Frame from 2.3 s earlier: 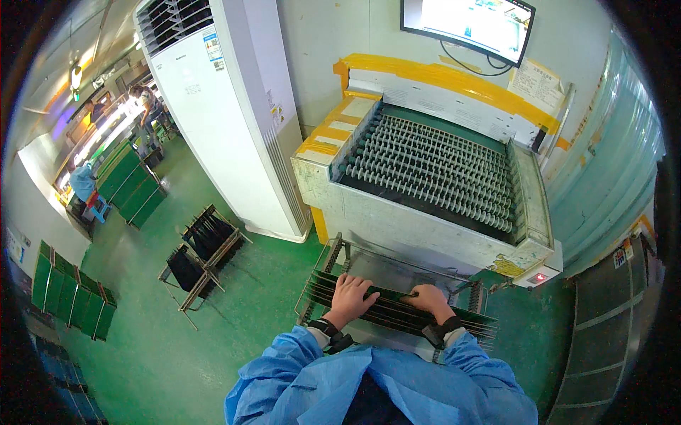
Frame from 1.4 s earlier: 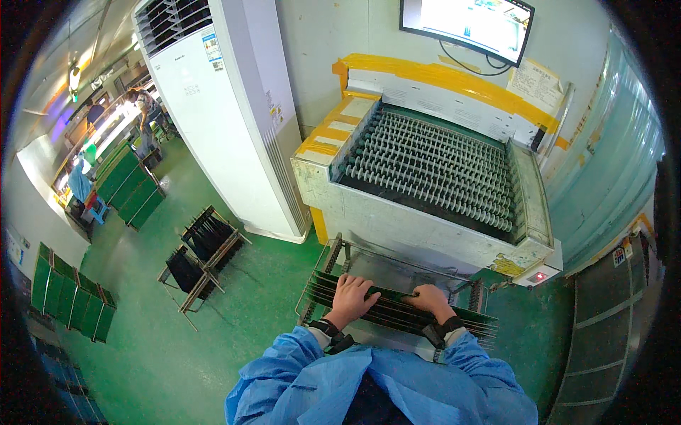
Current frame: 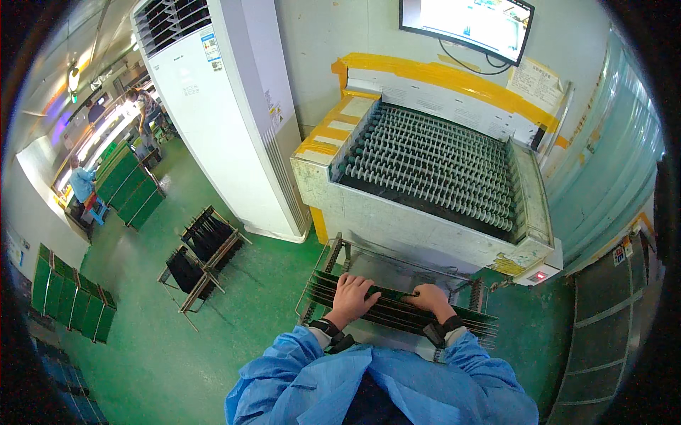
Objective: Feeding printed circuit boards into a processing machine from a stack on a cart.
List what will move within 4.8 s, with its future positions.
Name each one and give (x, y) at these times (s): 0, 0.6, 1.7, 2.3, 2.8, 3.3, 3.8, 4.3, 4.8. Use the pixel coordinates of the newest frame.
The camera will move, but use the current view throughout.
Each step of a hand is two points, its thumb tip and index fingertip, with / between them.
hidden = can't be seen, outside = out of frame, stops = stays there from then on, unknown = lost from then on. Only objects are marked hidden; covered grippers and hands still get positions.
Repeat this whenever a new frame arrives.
green circuit board: (396, 296) (396, 296) (394, 294) (395, 299) (389, 283) (464, 156) (441, 162) (436, 155) (438, 155)
left hand: (379, 295)/(371, 282) (378, 295)/(371, 282) (377, 300)/(368, 287) (381, 306)/(367, 301) stops
right hand: (403, 300)/(416, 298) (404, 300)/(415, 298) (405, 296)/(417, 294) (410, 304)/(414, 299) (430, 292)/(436, 285) (513, 200)/(512, 191) (471, 188)/(469, 187) (448, 172)/(445, 171) (442, 176)/(434, 181)

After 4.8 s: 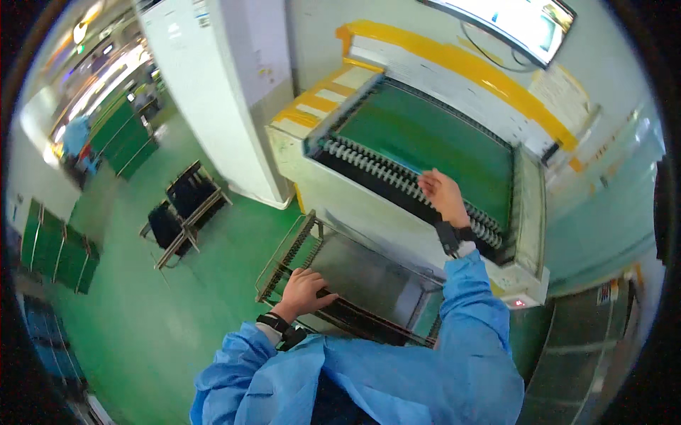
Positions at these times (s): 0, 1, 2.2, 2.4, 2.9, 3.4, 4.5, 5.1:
green circuit board: (436, 147) (446, 139) (417, 133) stops
right hand: (436, 171)/(426, 175) (428, 171)/(433, 160) (365, 306)/(368, 304) (367, 301)/(371, 300) (374, 293)/(379, 292) (368, 298)/(378, 294) stops

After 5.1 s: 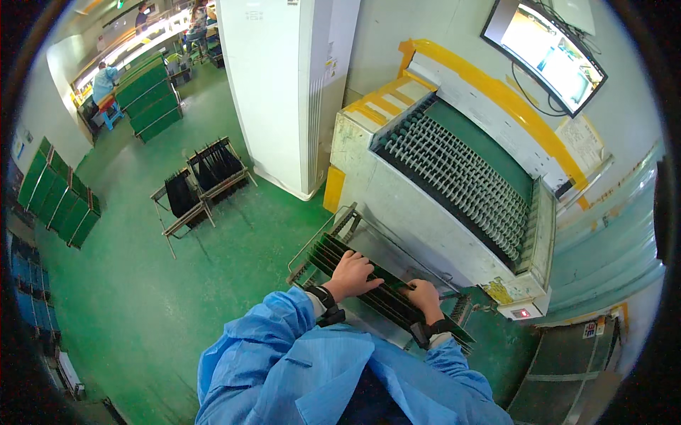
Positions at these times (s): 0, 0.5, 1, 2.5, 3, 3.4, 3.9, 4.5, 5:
green circuit board: (390, 280) (390, 280) (390, 280) (386, 291) (414, 266) (499, 189) (479, 185) (474, 172) (477, 173)
right hand: (401, 290)/(408, 287) (399, 292)/(407, 288) (399, 292)/(407, 288) (399, 300)/(402, 297) (460, 286)/(467, 281) (524, 248)/(526, 241) (487, 223)/(484, 223) (473, 202)/(470, 201) (465, 199)/(462, 195)

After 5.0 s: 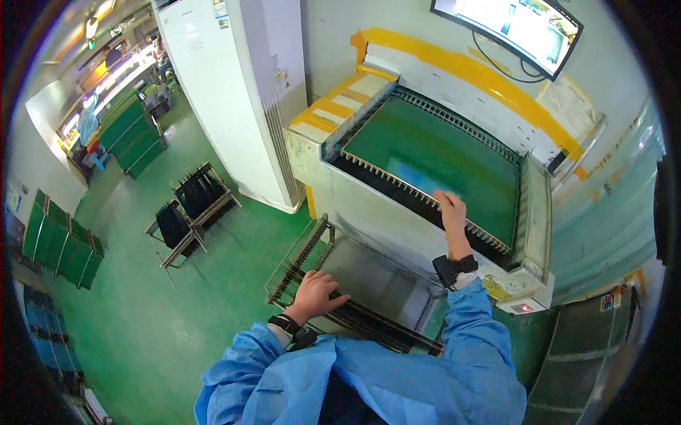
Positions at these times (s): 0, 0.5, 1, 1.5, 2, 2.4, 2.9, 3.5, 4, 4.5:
green circuit board: (442, 165) (444, 159) (445, 155) (435, 149) stops
right hand: (437, 194)/(435, 190) (434, 197)/(439, 183) (436, 193)/(442, 182) (409, 252)/(409, 246) (372, 311)/(373, 309) (373, 306)/(378, 305) stops

